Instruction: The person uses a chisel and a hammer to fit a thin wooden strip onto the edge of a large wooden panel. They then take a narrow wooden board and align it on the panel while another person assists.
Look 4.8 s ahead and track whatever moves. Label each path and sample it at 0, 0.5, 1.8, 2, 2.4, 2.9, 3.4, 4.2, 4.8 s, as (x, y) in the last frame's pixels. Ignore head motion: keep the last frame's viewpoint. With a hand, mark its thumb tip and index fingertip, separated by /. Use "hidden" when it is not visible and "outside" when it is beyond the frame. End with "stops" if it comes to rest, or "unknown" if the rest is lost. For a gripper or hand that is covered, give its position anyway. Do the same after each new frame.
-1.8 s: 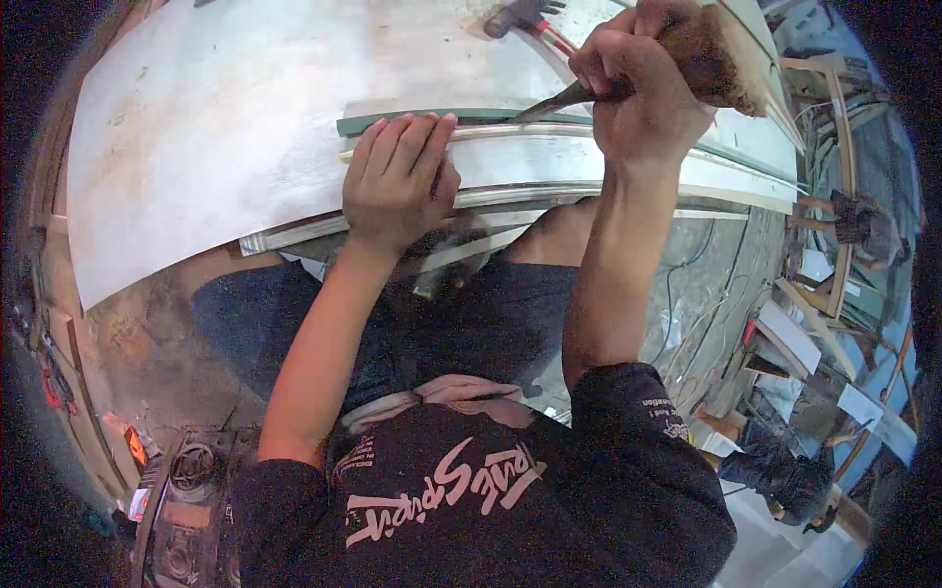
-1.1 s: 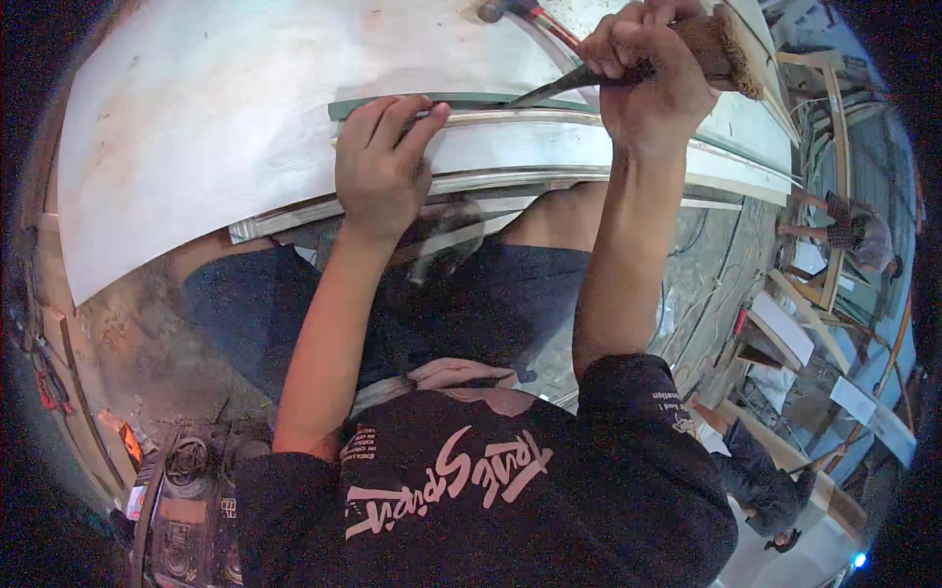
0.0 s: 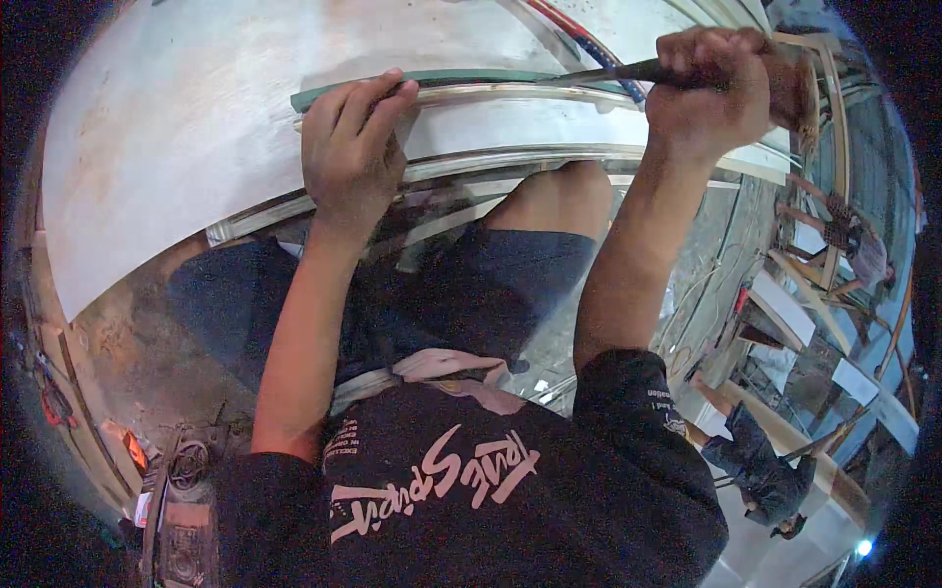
wooden-handled chisel: (662, 71) (658, 76) (627, 54) (637, 80) (622, 61) (591, 56) (579, 37) (586, 46) (577, 35)
claw hammer with red and blue handle: (574, 29) (574, 29) (574, 29) (574, 29) (574, 29) (574, 29) outside hidden (837, 137)
long thin green strip: (530, 78) (525, 79) (522, 77) (518, 79) (509, 76) (596, 82) stops
left hand: (401, 108)/(411, 82) (383, 123)/(411, 81) (382, 112)/(413, 81) (382, 113)/(413, 83) (391, 111)/(410, 83) (547, 78)/(531, 66) (541, 68)/(522, 57) (556, 66)/(528, 61) (549, 64)/(520, 56)
right hand: (721, 45)/(732, 49) (705, 54)/(720, 52) (699, 23)/(713, 17) (705, 78)/(727, 69) (685, 22)/(701, 20) (580, 63)/(609, 19) (594, 10)/outside unknown

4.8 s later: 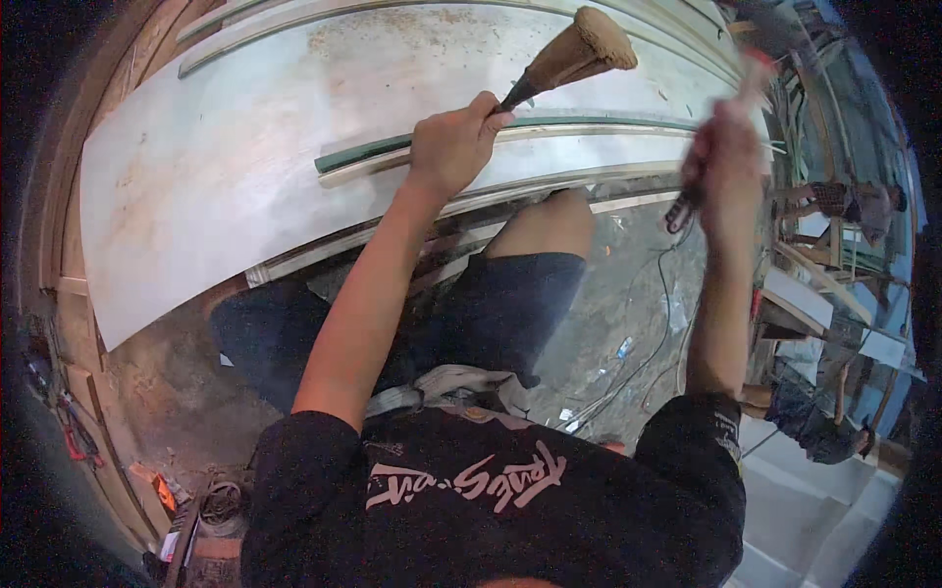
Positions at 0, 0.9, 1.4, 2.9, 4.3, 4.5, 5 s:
wooden-handled chisel: (530, 84) (537, 86) (543, 80) (563, 83) (630, 114) (645, 115) (602, 112)
claw hammer with red and blue handle: (748, 96) (541, 73) stops
long thin green strip: (556, 121) (556, 121) (521, 119) (481, 122) (457, 131) (470, 135) (477, 136)
left hand: (511, 113)/(489, 111) (435, 116)/(437, 96) (435, 123)/(433, 109) (290, 154)/(292, 143) (255, 183)/(254, 168) stops
right hand: (722, 97)/(706, 127) (515, 41)/(517, 45) (541, 29)/(552, 48) (561, 36)/(573, 54) (674, 77)/(675, 100) (702, 81)/(697, 107) (642, 65)/(641, 103)

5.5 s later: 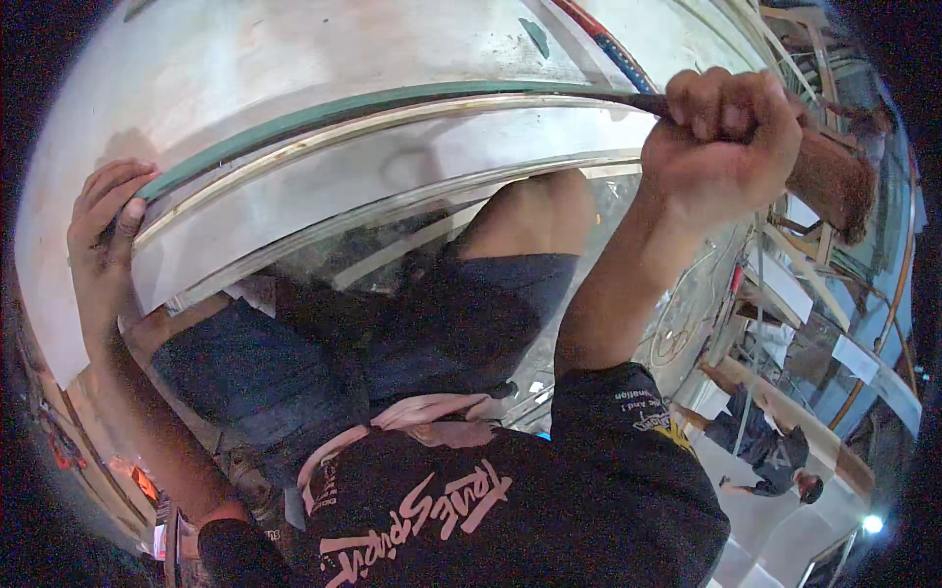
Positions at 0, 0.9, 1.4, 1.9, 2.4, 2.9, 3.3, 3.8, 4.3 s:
wooden-handled chisel: (689, 110) (635, 58) (645, 65) (686, 100) (677, 105) (768, 165) (647, 105) (637, 124) (615, 88)
long thin green strip: (456, 88) (458, 84) (482, 85) (469, 89) stops
left hand: (139, 196)/(145, 172) (437, 122)/(435, 42) (453, 108)/(466, 29) (452, 108)/(460, 32) (450, 99)/(451, 41) (431, 109)/(426, 56) (426, 98)/(441, 44) (434, 96)/(435, 51) (439, 98)/(428, 61)
right hand: (772, 78)/(758, 124) outside/(669, 16) (634, 0)/(668, 28) (744, 55)/(735, 85) (767, 82)/(748, 116) (867, 198)/(849, 230) (771, 94)/(746, 152) (751, 98)/(728, 170) outside/(702, 66)

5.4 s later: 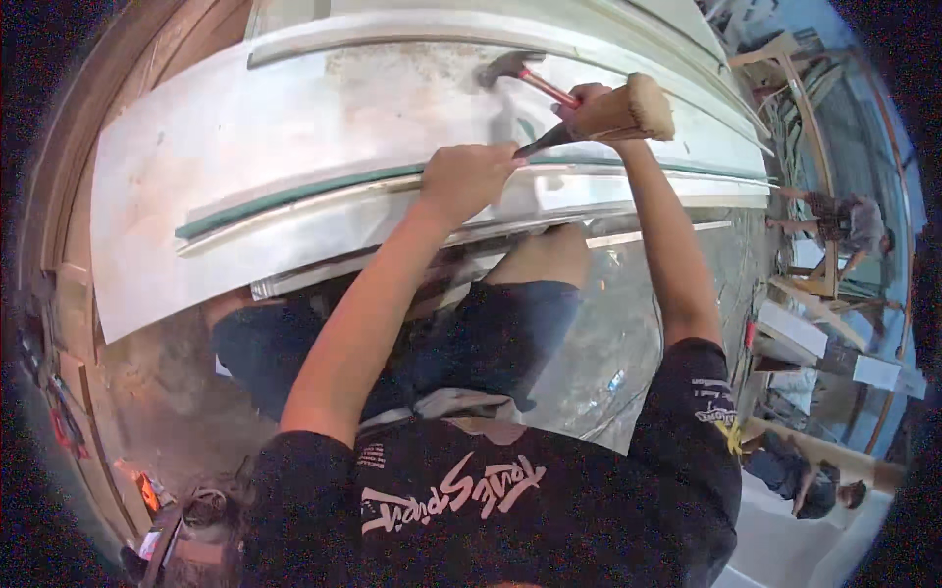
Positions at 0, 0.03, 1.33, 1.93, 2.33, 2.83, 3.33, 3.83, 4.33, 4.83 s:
wooden-handled chisel: (567, 131) (576, 131) (555, 121) (548, 141) (665, 198) (635, 189) (544, 177) (598, 146) (585, 209) (584, 194)
claw hammer with red and blue handle: (559, 94) (579, 88) (573, 114) (584, 137) (584, 137) (584, 137) (584, 137) (548, 91) (550, 98) (550, 98)
long thin green strip: (523, 162) (540, 160) (528, 154) (479, 156) (485, 159) (504, 154) (531, 150) (519, 165) (536, 167) (557, 164)
long narrow pale wooden board: (523, 172) (523, 172) (523, 172) (523, 172) (523, 172) (523, 172) (537, 166) (551, 184) (541, 187) (563, 179)
left hand: (522, 161)/(502, 158) (519, 160)/(499, 158) (512, 157)/(500, 150) (476, 181)/(457, 128) (468, 187)/(453, 140) (288, 200)/(304, 162) (344, 212)/(335, 178) (343, 204)/(334, 195) (343, 194)/(338, 184) (343, 189)/(333, 175)
right hand: (568, 111)/(576, 105) (577, 101)/(583, 96) (565, 123)/(580, 126) (533, 93)/(534, 112) (699, 167)/(687, 188) (617, 173)/(626, 177) (512, 181)/(528, 177) (580, 137)/(584, 129) (571, 196)/(577, 174) (574, 187)/(574, 170)

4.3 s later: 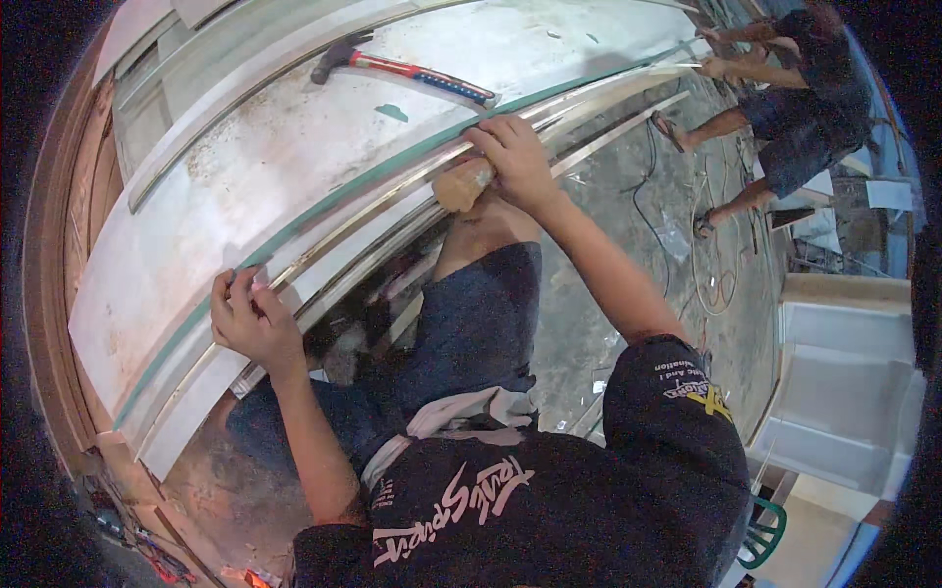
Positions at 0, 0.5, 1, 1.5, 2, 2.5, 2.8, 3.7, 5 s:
wooden-handled chisel: (500, 159) (496, 143) (492, 148) (484, 150) (483, 151) (534, 151) (681, 96) (633, 62) (670, 61)
long thin green strip: (419, 148) (439, 136) (477, 121) (462, 127) (463, 130) (453, 132) (466, 125) (446, 131) (444, 147)
long narrow pale wooden board: (422, 171) (437, 156) (480, 141) (463, 150) (459, 153) (454, 156) (467, 150) (459, 178) (453, 186)
left hand: (256, 276)/(251, 268) (257, 271)/(248, 260) (258, 277)/(246, 255) (252, 278)/(240, 256) (251, 282)/(240, 259) (252, 285)/(239, 261) (247, 281)/(236, 260) (245, 288)/(236, 262) (303, 300)/(277, 309)
right hand: (480, 153)/(473, 129) (482, 141)/(472, 125) (475, 143)/(469, 133) (472, 158)/(464, 133) (473, 154)/(466, 136) (540, 130)/(535, 112) (686, 70)/(687, 76) (623, 31)/(624, 45) (668, 38)/(664, 50)

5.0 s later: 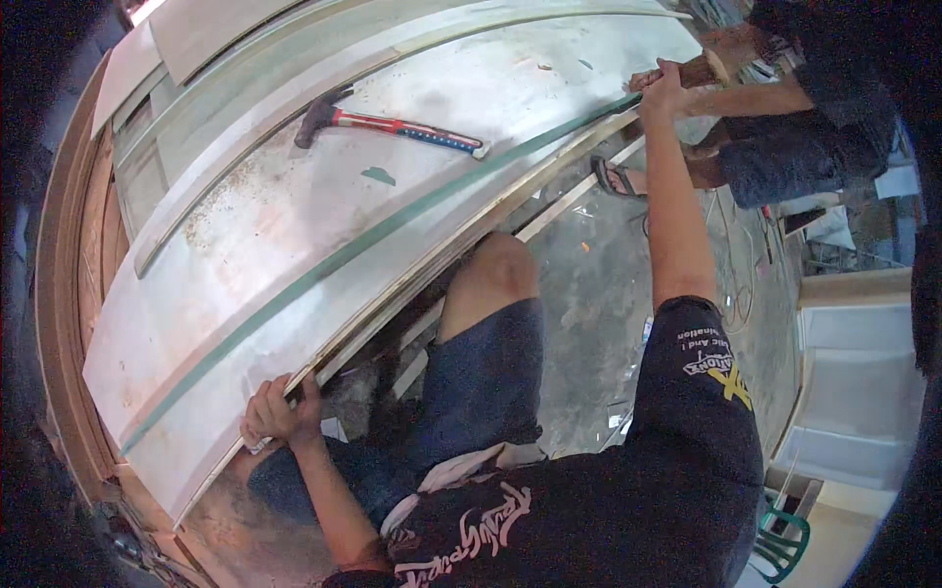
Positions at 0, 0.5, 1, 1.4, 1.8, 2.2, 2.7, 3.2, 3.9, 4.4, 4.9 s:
wooden-handled chisel: (670, 81) (655, 85) (668, 66) (671, 73) (659, 76) (681, 66) (691, 92) (670, 82) (688, 76) (689, 80) (715, 105)
long thin green strip: (427, 201) (427, 201) (427, 201) (427, 201) (427, 201) (427, 201) (427, 201) (447, 175) (440, 182) (446, 181) (446, 189)
long narrow pale wooden board: (453, 238) (455, 241) (463, 240) (473, 231) (458, 239) (476, 252) (477, 247) (473, 236) (473, 249) (471, 255) (484, 247)
left hand: (309, 366)/(285, 374) (301, 374)/(280, 386) (302, 377)/(278, 389) (302, 375)/(278, 388) (286, 394)/(262, 403) (300, 383)/(279, 395) (291, 390)/(268, 402) (292, 385)/(267, 396) (293, 385)/(269, 395) (282, 401)/(261, 411) (319, 379)/(291, 391)
right hand: (665, 54)/(662, 69) (654, 65)/(653, 74) (651, 47)/(651, 55) (668, 45)/(680, 59) (660, 54)/(654, 44) (670, 51)/(664, 49) (692, 69)/(700, 68) (669, 57)/(668, 68) (678, 78)/(671, 63) (689, 108)/(678, 84) (746, 107)/(718, 81)

